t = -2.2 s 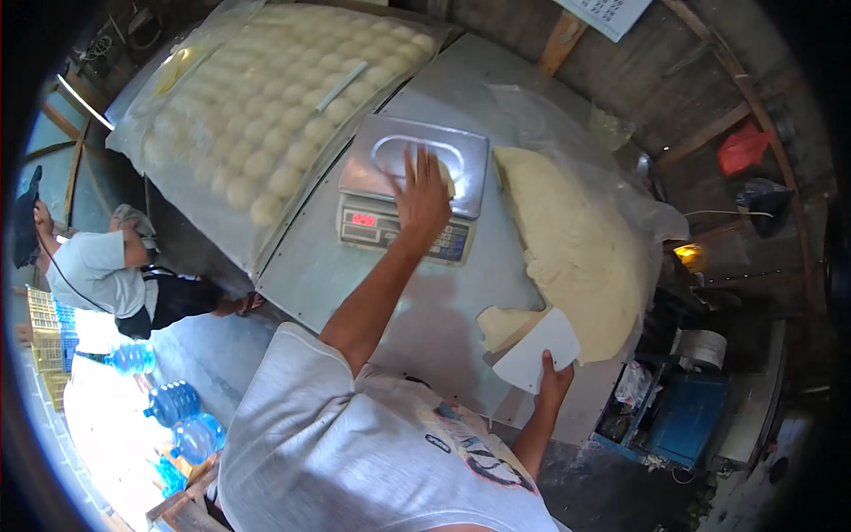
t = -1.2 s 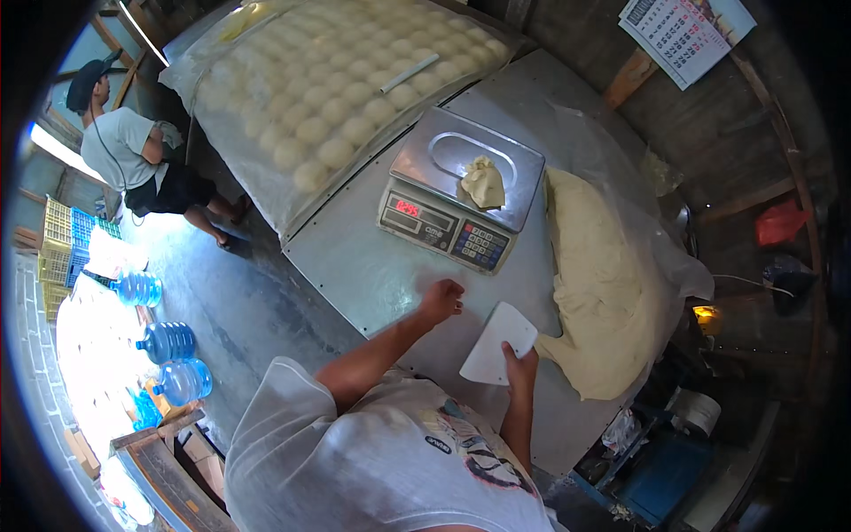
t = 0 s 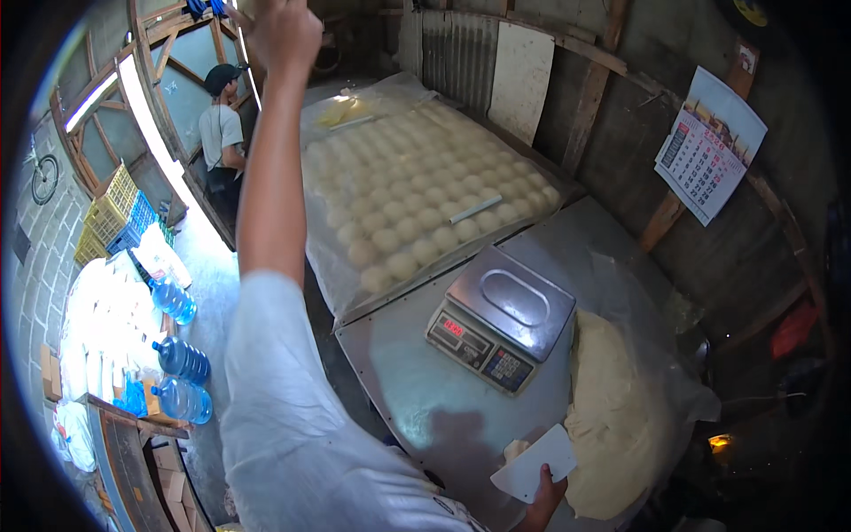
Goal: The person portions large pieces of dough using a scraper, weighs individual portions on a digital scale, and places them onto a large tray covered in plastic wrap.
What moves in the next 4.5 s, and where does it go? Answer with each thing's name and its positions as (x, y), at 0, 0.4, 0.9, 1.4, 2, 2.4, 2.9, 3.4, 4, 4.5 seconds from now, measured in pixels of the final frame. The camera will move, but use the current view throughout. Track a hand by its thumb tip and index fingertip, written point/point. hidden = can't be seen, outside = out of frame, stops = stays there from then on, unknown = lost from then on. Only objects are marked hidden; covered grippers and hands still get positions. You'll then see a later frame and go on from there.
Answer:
white plastic dough scraper: (535, 464) (548, 499) (617, 501) (559, 459) (507, 458) (538, 463) (545, 497) (521, 482) (541, 515) (526, 472)
dough portion: hidden hidden hidden hidden (486, 467) (509, 384) (526, 307) (526, 307) (526, 303) (493, 432)
left hand: (311, 13)/outside (518, 389)/(523, 362) (515, 470)/(524, 447) (527, 477)/(532, 452) (477, 476)/(491, 453) (507, 397)/(510, 360) (506, 469)/(516, 456) (525, 437)/(524, 422) (537, 330)/(544, 291) (494, 437)/(508, 408)
right hand: (544, 467)/(555, 458) (558, 501)/(565, 492) (618, 505)/(625, 497) (570, 473)/(570, 470) (509, 476)/(512, 472) (540, 467)/(547, 465) (542, 501)/(553, 500) (525, 482)/(536, 478) (547, 518)/(559, 517) (528, 475)/(544, 472)

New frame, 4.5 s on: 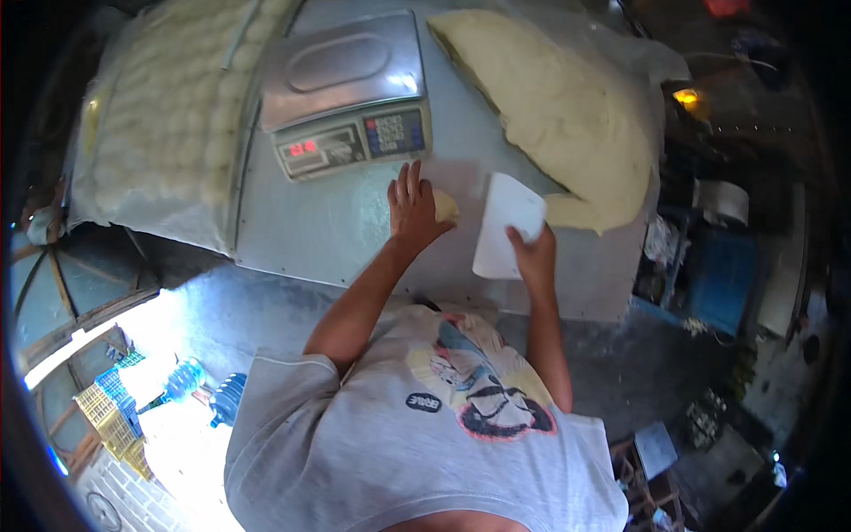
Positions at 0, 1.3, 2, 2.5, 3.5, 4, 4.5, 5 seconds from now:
white plastic dough scraper: (508, 226) (574, 271) (554, 221) (564, 211) (558, 201) (549, 170) (504, 221) (556, 254)
dough portion: (440, 207) (352, 77) hidden hidden hidden hidden hidden hidden
dough portion: hidden hidden hidden hidden hidden hidden (485, 236) (346, 60)
left hand: (444, 213)/(430, 175) (508, 215)/(507, 195) unknown
right hand: (513, 228)/(527, 212) (581, 272)/(591, 260) (567, 222)/(574, 205) (576, 212)/(582, 195) (579, 208)/(578, 205) (559, 190)/(560, 181) (510, 228)/(513, 213) (559, 257)/(570, 242)

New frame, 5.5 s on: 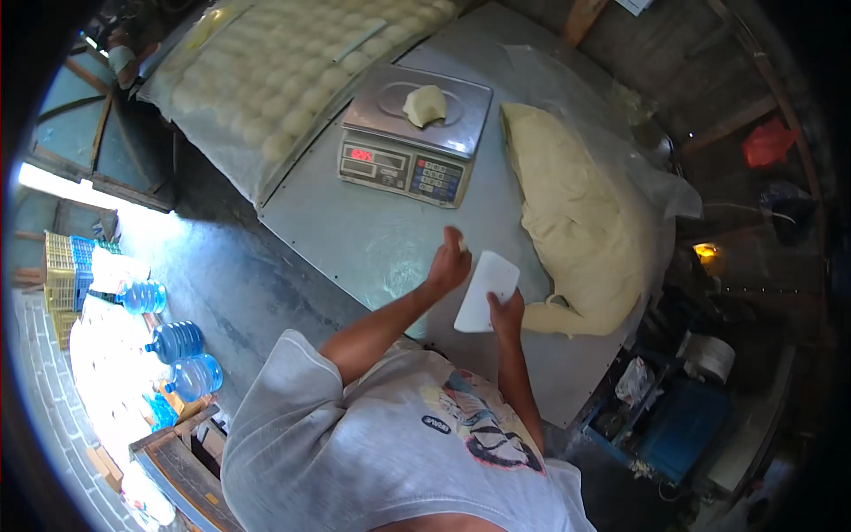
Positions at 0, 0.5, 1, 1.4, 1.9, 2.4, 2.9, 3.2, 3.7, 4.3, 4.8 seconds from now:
white plastic dough scraper: (487, 291) (548, 332) (526, 302) (486, 299) (525, 312) (523, 314) (504, 296) (508, 280) (516, 294) (582, 348) (549, 304)
dough portion: (425, 106) (425, 106) (425, 106) (425, 106) (425, 106) (425, 106) (392, 119) (360, 90) hidden hidden hidden
left hand: (464, 247)/(456, 228) (492, 251)/(495, 227) (505, 312)/(505, 302) (477, 297)/(474, 288) (418, 115)/(387, 89) (461, 116)/(465, 82) (397, 141)/(395, 112) (360, 96)/(355, 86) unknown
right hand: (491, 294)/(502, 284) (555, 338)/(567, 330) (527, 311)/(542, 300) (494, 301)/(512, 292) (529, 317)/(542, 304) (529, 319)/(544, 308) (509, 298)/(526, 287) (516, 287)/(531, 274) (524, 300)/(537, 286) (587, 353)/(595, 343) (552, 320)/(564, 304)

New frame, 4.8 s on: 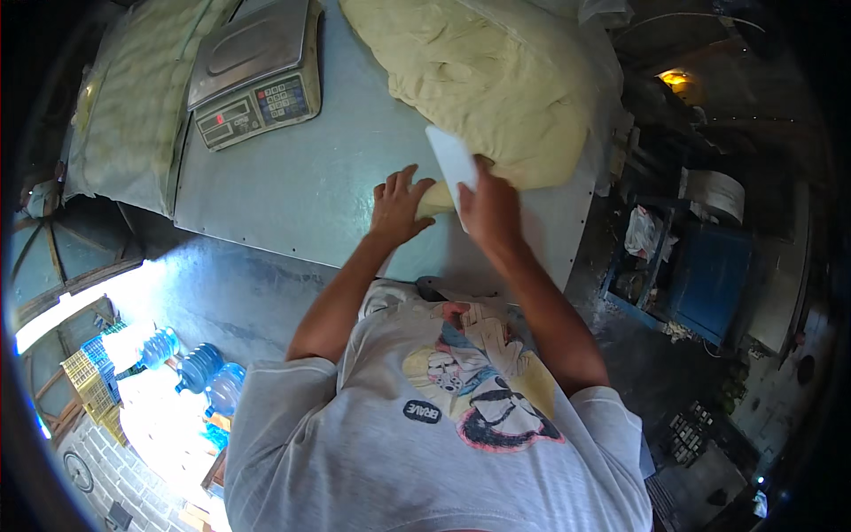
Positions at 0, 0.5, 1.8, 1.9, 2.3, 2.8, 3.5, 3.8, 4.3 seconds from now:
white plastic dough scraper: (455, 173) (449, 173) (478, 215) (506, 228) (500, 216) (507, 228) (417, 192) (382, 182) (457, 203)
dough portion: (433, 199) (383, 151) (220, 62) (220, 62) (220, 62) (217, 64) (356, 195) (364, 198) (235, 55)
left hand: (427, 219)/(428, 181) (379, 156)/(365, 125) (289, 75)/(272, 58) (317, 82)/(303, 60) (340, 65)/(318, 42) (268, 47)/(246, 22) (364, 216)/(344, 173) (368, 215)/(366, 184) (253, 62)/(230, 47)
right hand: (467, 191)/(476, 167) (449, 178)/(460, 162) (481, 218)/(494, 201) (508, 227)/(523, 211) (505, 217)/(521, 201) (510, 225)/(528, 209) (416, 196)/(429, 175) (383, 210)/(396, 190) (457, 207)/(472, 191)

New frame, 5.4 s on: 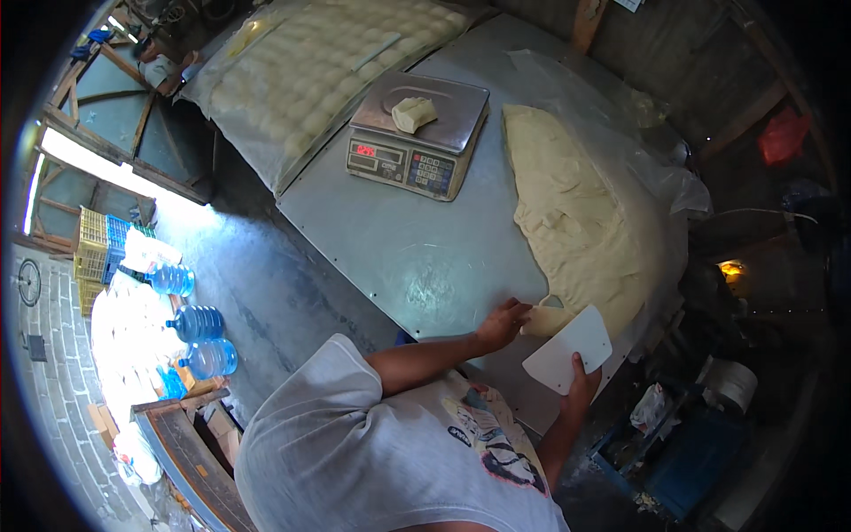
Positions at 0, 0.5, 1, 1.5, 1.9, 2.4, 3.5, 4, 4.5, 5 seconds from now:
white plastic dough scraper: (568, 350) (508, 297) (516, 295) (515, 320) (513, 281) (522, 299) (567, 315) (552, 289) (588, 332) (580, 317)
dough portion: (414, 114) (414, 114) (414, 114) (420, 106) (224, 16) hidden hidden hidden hidden hidden
long dough strip: hidden hidden hidden hidden hidden hidden (549, 324) (555, 330) (562, 344) (543, 325)
small dough scrap: hidden (487, 296) (443, 148) hidden hidden hidden hidden hidden hidden hidden
left hand: (524, 322)/(529, 311) (483, 301)/(486, 293) (448, 157)/(446, 140) (420, 103)/(423, 94) (209, 34)/(201, 19) (344, 81)/(330, 53) (539, 329)/(537, 315) (548, 349)/(544, 328) (541, 361)/(552, 327) (503, 324)/(515, 293)
right hand: (576, 357)/(587, 346) (506, 307)/(522, 302) (519, 296)/(539, 285) (517, 322)/(537, 314) (523, 283)/(542, 274) (527, 301)/(546, 291) (586, 327)/(587, 325) (570, 307)/(571, 301) (610, 334)/(606, 329) (599, 330)/(601, 326)

